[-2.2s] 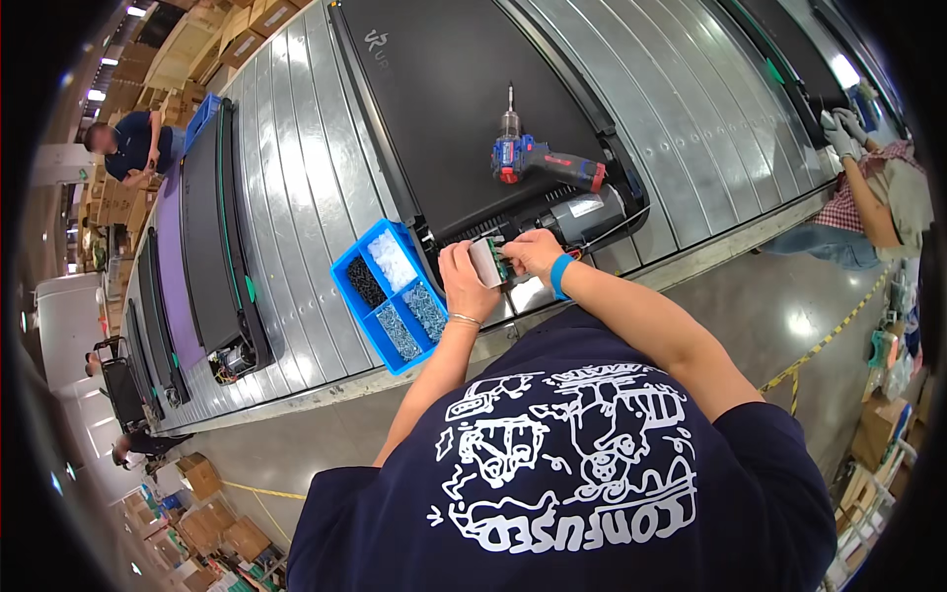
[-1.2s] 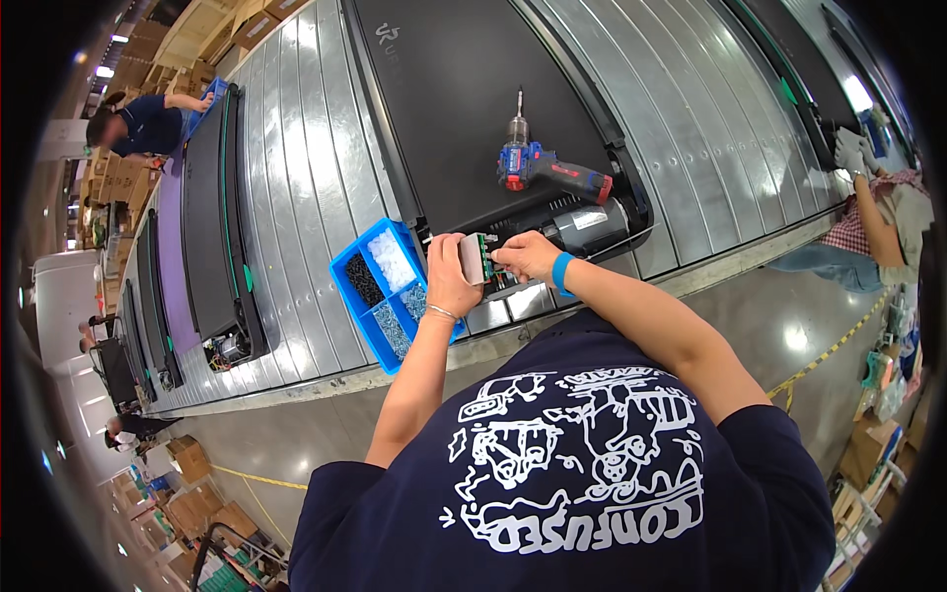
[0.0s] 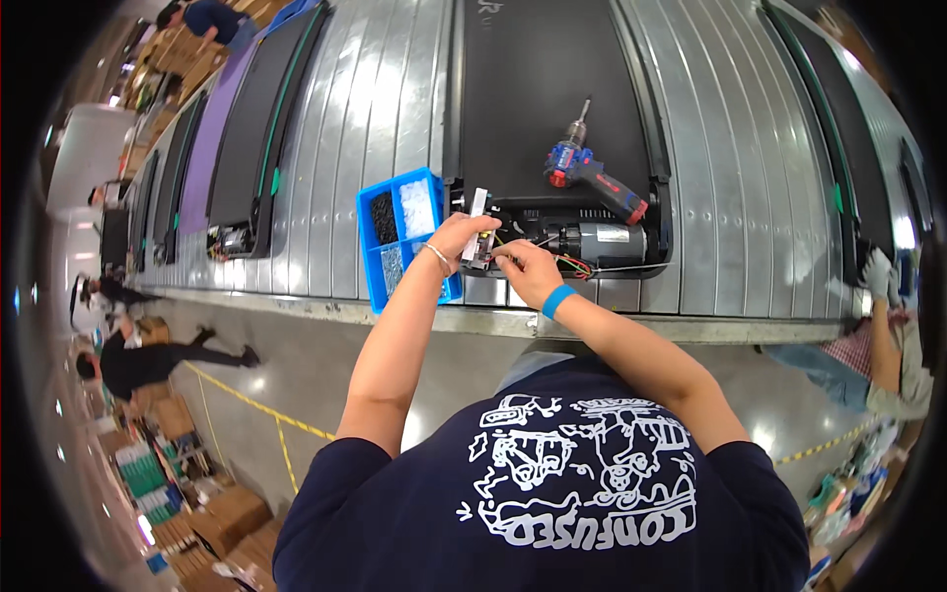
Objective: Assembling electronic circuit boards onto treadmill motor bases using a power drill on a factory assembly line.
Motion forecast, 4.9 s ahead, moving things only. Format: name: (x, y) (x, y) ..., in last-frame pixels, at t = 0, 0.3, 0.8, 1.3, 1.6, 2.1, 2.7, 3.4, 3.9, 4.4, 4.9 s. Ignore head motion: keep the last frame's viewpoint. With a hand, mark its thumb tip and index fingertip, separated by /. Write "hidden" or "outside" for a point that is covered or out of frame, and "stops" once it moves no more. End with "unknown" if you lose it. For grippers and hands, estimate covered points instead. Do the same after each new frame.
green circuit board with metal heat sink: (478, 229) (467, 230) (491, 226) (501, 238) (494, 238) (492, 230) (484, 247) (417, 163) (702, 260) (737, 242) (745, 247)
green circuit board with metal heat sink: hidden hidden hidden hidden hidden hidden hidden hidden hidden (838, 273) (766, 270)
bundle of red, yellow and black wires: (550, 258) (544, 254) (559, 264) (570, 263) (570, 263) (572, 265) (547, 250) (520, 247) stops
left hand: (497, 222)/(489, 225) (488, 228)/(470, 223) (507, 230)/(486, 222) (518, 243)/(497, 236) (514, 241)/(490, 235) (510, 230)/(485, 229) (500, 238)/(491, 235) (400, 146)/(422, 132) (720, 256)/(708, 264) (726, 261)/(716, 260) (556, 382)/(560, 378)
right hand: (498, 263)/(496, 257) (485, 265)/(491, 252) (494, 257)/(496, 258) (508, 266)/(511, 270) (513, 274)/(518, 279) (505, 271)/(511, 271) (493, 274)/(502, 276) (555, 309)/(555, 299) (633, 396)/(633, 392) (781, 344)/(776, 349) (770, 253)/(761, 268)

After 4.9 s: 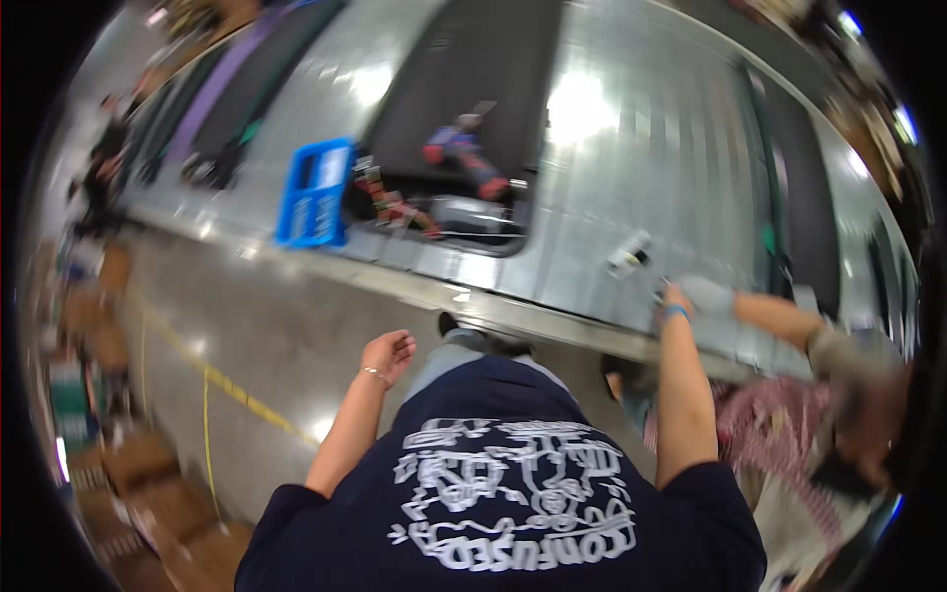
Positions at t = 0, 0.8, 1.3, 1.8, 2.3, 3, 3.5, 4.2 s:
green circuit board with metal heat sink: (661, 293) (499, 288) (281, 197) (383, 164) (394, 182) stops
bundle of red, yellow and black wires: (391, 207) (391, 207) (391, 207) (402, 227) (380, 217) (399, 224) (388, 214) (383, 207)
left hand: (400, 332)/(405, 331) (403, 255)/(403, 224) (292, 215)/(297, 220) (389, 176)/(385, 165) (392, 191)/(389, 179) (393, 237)/(395, 234) (372, 202)/(373, 203) (388, 170)/(392, 161)
right hand: (669, 278)/(661, 294) (541, 313)/(539, 292) (401, 202)/(415, 178) (373, 245)/(374, 232) (387, 238)/(399, 203) (400, 245)/(405, 221) (395, 231)/(397, 225) (390, 197)/(394, 196)

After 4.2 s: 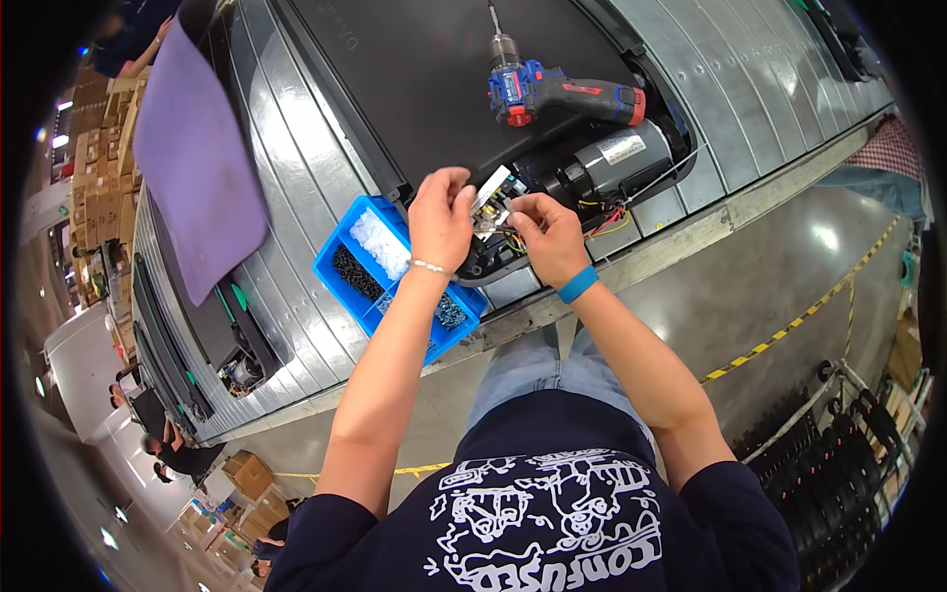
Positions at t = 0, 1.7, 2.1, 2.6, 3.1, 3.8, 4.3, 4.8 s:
green circuit board with metal heat sink: (494, 201) (479, 192) (479, 192) (480, 192) (493, 188) (512, 179) (493, 184) (491, 183)
bundle of red, yellow and black wires: (513, 237) (497, 227) (490, 226) (488, 225) (496, 221) (523, 222) (503, 212) (499, 213)
left hand: (468, 190)/(461, 175) (474, 204)/(463, 179) (475, 202)/(466, 177) (473, 219)/(473, 214) (485, 211)/(488, 208) (507, 181)/(499, 153) (489, 199)/(470, 179) (490, 199)/(472, 181)
right hand: (510, 218)/(509, 212) (508, 195)/(512, 196) (504, 184)/(509, 190) (504, 190)/(504, 186) (510, 213)/(510, 208) (535, 190)/(532, 195) (507, 197)/(515, 202) (504, 189)/(511, 193)

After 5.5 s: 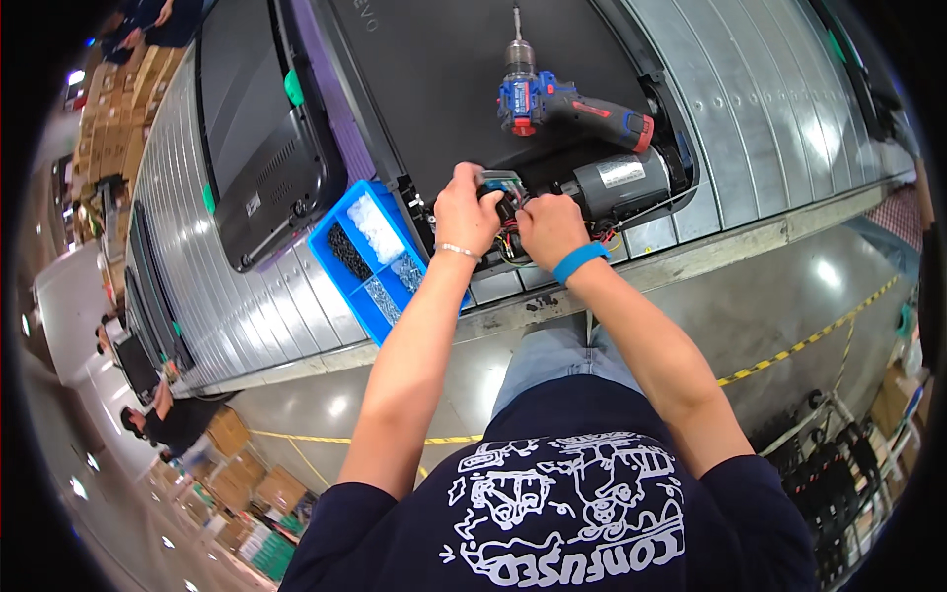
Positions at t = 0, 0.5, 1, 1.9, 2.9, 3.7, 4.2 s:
bundle of red, yellow and black wires: (509, 235) (520, 237) (500, 239) (536, 230) stops
left hand: (494, 190)/(473, 172) (491, 229)/(487, 221) (483, 248)/(480, 248) (477, 223)/(473, 219) (464, 187)/(470, 215) stops
right hand: (518, 216)/(531, 225) (547, 246)/(553, 236) (525, 255)/(518, 246) (493, 230)/(503, 231) (489, 225)/(497, 228) stops

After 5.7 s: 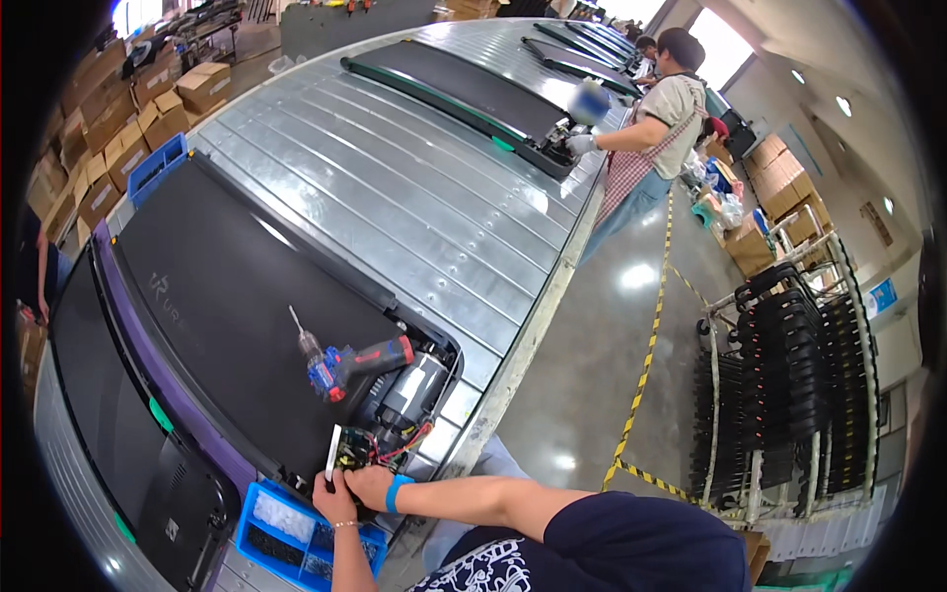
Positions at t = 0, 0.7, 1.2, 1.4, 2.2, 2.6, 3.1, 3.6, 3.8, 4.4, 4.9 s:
green circuit board with metal heat sink: (349, 451) (351, 438) (355, 435) (353, 438) (349, 439) (349, 438) (349, 438) (347, 440) (349, 440) (351, 452) (340, 422)
bundle of red, yellow and black wires: (394, 450) (378, 455) (393, 434) (396, 432) (402, 434) (402, 434) (405, 433) (404, 435) (404, 435) (375, 464) (387, 438)
left hand: (337, 464)/(333, 468) (343, 442)/(338, 447) (350, 442)/(343, 446) (350, 444)/(345, 449) (348, 447)/(343, 451) (348, 446)/(345, 452) (347, 447)/(344, 454) (345, 447)/(342, 454) (346, 446)/(343, 454) (346, 455)/(342, 460) (361, 456)/(363, 460)
right hand: (356, 482)/(355, 476) (375, 430)/(371, 425) (373, 452)/(374, 451) (370, 451)/(375, 451) (368, 453)/(372, 451) (369, 452)/(373, 451) (369, 454)/(372, 453) (367, 456)/(371, 455) (366, 454)/(373, 454) (366, 439)/(343, 424) (357, 413)/(341, 392)

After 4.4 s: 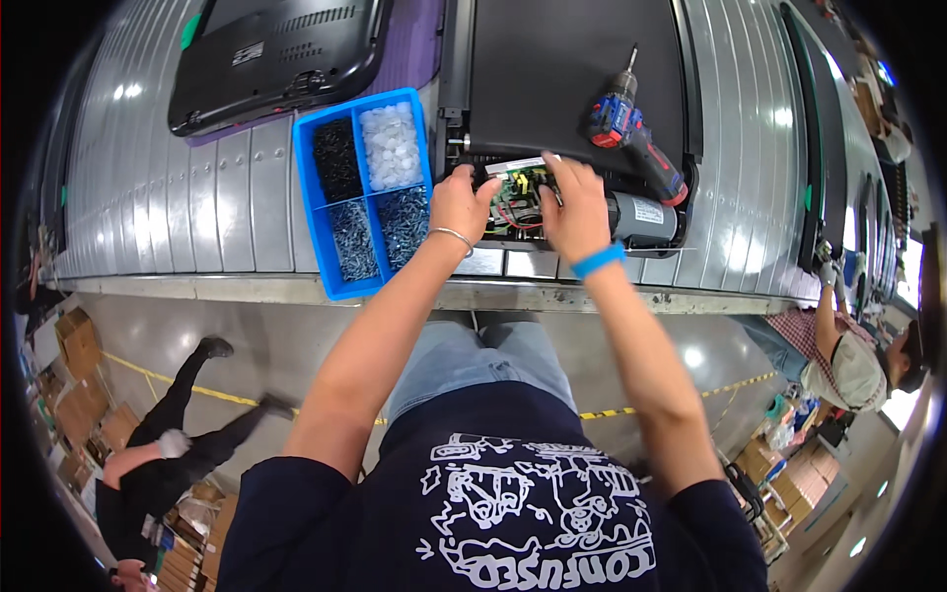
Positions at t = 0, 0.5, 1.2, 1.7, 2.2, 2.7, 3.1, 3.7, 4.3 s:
green circuit board with metal heat sink: (519, 189) (551, 159) (514, 176) (508, 181) (536, 189) stops
blue and red cordless drill: (627, 132) (627, 132) (627, 132) (627, 132) (621, 122) (688, 238) (609, 313) (609, 264) (608, 236)
bundle of red, yellow and black wires: (518, 222) (539, 216) (531, 237) (518, 235) (543, 214) stops
left hand: (489, 184)/(478, 183) (487, 198)/(482, 203) (503, 247)/(502, 241) (509, 259)/(510, 251) (341, 165)/(336, 153) (335, 179)/(329, 172) (328, 181)/(329, 177) (514, 127)/(514, 129) (550, 132)/(545, 130)
right hand: (540, 196)/(545, 162) (555, 171)/(572, 142) (527, 183)/(519, 156) (529, 182)/(524, 153) (649, 163)/(671, 125) (655, 267)/(661, 239) (599, 336)/(605, 315) (608, 294)/(612, 282) (615, 265)/(622, 257)

